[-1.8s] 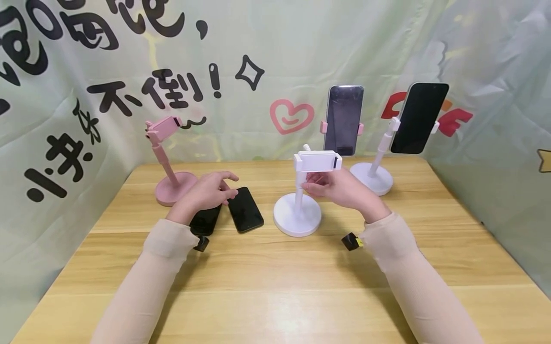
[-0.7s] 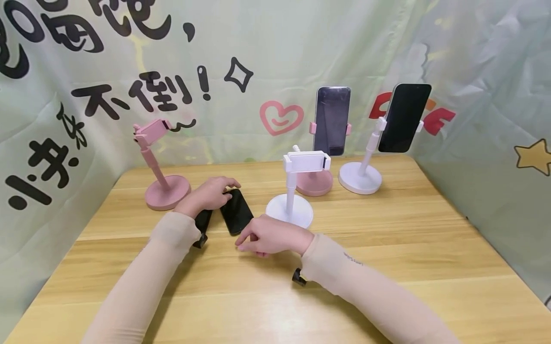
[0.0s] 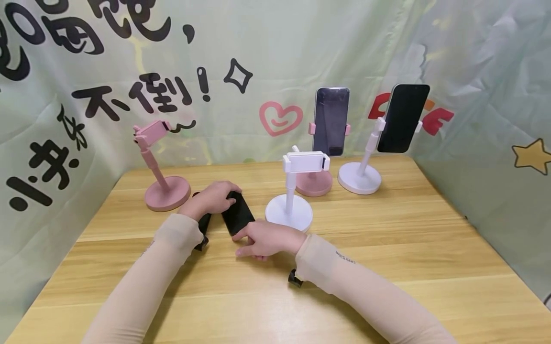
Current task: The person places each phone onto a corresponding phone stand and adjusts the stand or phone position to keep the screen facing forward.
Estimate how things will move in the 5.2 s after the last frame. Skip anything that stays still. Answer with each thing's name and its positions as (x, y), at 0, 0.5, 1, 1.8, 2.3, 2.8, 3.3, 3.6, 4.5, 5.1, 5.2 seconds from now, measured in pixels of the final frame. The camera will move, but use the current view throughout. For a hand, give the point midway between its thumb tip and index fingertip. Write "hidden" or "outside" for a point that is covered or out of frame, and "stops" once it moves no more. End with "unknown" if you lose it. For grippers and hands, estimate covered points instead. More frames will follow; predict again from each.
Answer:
black smartphone: (238, 213) (240, 215) (241, 219) (235, 226) stops
left hand: (243, 197) (244, 200) (238, 208) (226, 225) (229, 226) (228, 232) (227, 236) stops
right hand: (237, 250) (238, 250) (245, 251) (248, 248) (249, 240) (249, 234) (248, 235) (247, 232) (241, 225) (238, 221) (237, 218)

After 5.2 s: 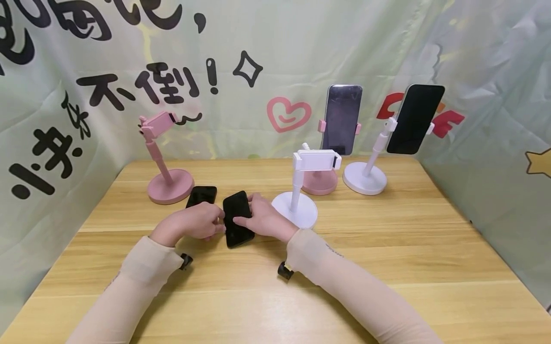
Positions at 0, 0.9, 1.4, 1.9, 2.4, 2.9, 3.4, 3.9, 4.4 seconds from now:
black smartphone: (238, 219) (236, 218) (237, 217) (241, 215) (243, 213) (244, 209) (239, 209) (239, 201) (248, 188)
right hand: (242, 215) (236, 211) (236, 210) (241, 205) (245, 200) (246, 194) (242, 194) (243, 183) (258, 166)

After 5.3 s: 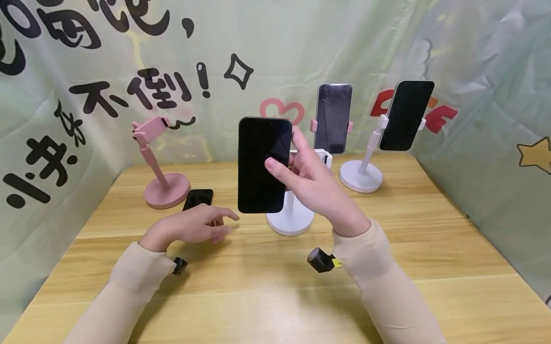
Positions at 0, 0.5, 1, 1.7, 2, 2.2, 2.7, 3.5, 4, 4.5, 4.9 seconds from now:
black smartphone: (263, 165) (288, 144) (312, 124) (339, 105) (339, 106) (340, 107) (331, 115) (328, 121) (327, 123) (324, 129) (319, 133)
white phone stand: (290, 198) (290, 198) (290, 198) (290, 198) (302, 190) (302, 189) (294, 192) (292, 191) (293, 190) stops
left hand: (238, 228) (249, 216) (266, 191) (292, 166) (299, 164) (299, 163) (292, 163) (292, 163) (290, 164) (296, 168) (297, 170)
right hand: (271, 146) (299, 125) (327, 106) (361, 92) (361, 93) (360, 96) (348, 104) (340, 109) (336, 113) (330, 115) (324, 119)

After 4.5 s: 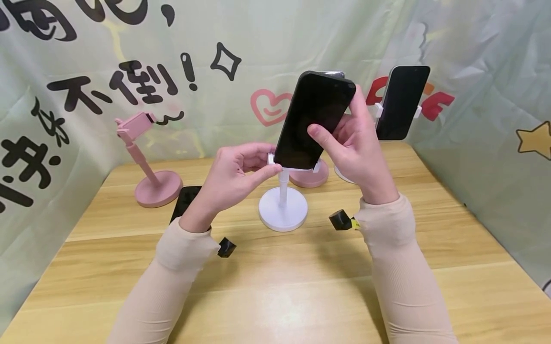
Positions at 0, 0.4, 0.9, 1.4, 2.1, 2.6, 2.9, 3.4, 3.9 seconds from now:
black smartphone: (313, 120) (309, 125) (307, 126) (306, 128) (304, 129) (307, 134) (307, 137) (304, 142) (302, 147)
right hand: (320, 106) (314, 110) (311, 113) (310, 116) (322, 100) (327, 109) (327, 112) (325, 120) (322, 129)

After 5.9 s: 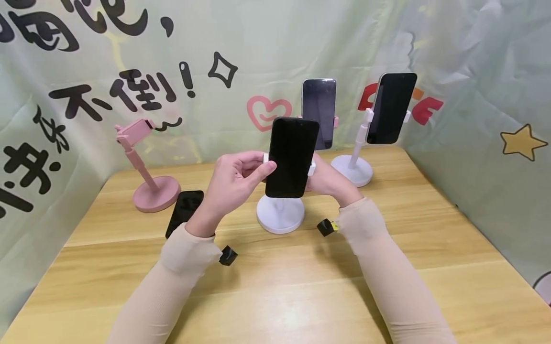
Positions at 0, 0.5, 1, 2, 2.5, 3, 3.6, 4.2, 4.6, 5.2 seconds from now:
black smartphone: (291, 158) (290, 157) (289, 156) (282, 151) (282, 151) (282, 150) (278, 146) (272, 140) (266, 138) (258, 132)
white phone stand: (281, 203) (281, 203) (281, 203) (281, 201) (282, 200) (281, 199) (276, 195) (271, 189) (266, 186) (260, 179)
left hand: (279, 167) (279, 165) (278, 161) (274, 156) (274, 157) (273, 159) (266, 161) (259, 173) (254, 178) (249, 183)

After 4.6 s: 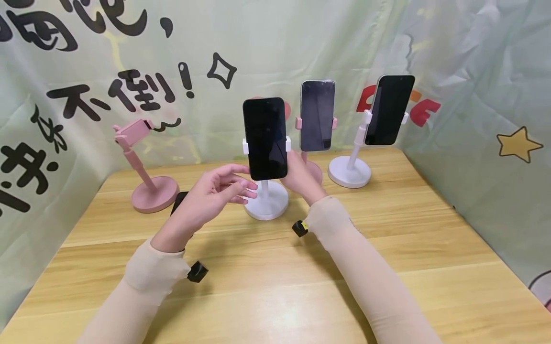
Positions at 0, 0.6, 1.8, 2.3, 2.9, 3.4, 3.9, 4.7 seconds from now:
black smartphone: (265, 139) (257, 133) (253, 123) stops
white phone stand: (265, 186) (258, 180) (254, 170) stops
left hand: (253, 178) (248, 184) (249, 187) (249, 186) (244, 184) (220, 179) (207, 179) (183, 192)
right hand: (278, 165) (270, 160) (260, 144) (261, 142) (260, 146) (261, 166) (254, 181) (236, 189)

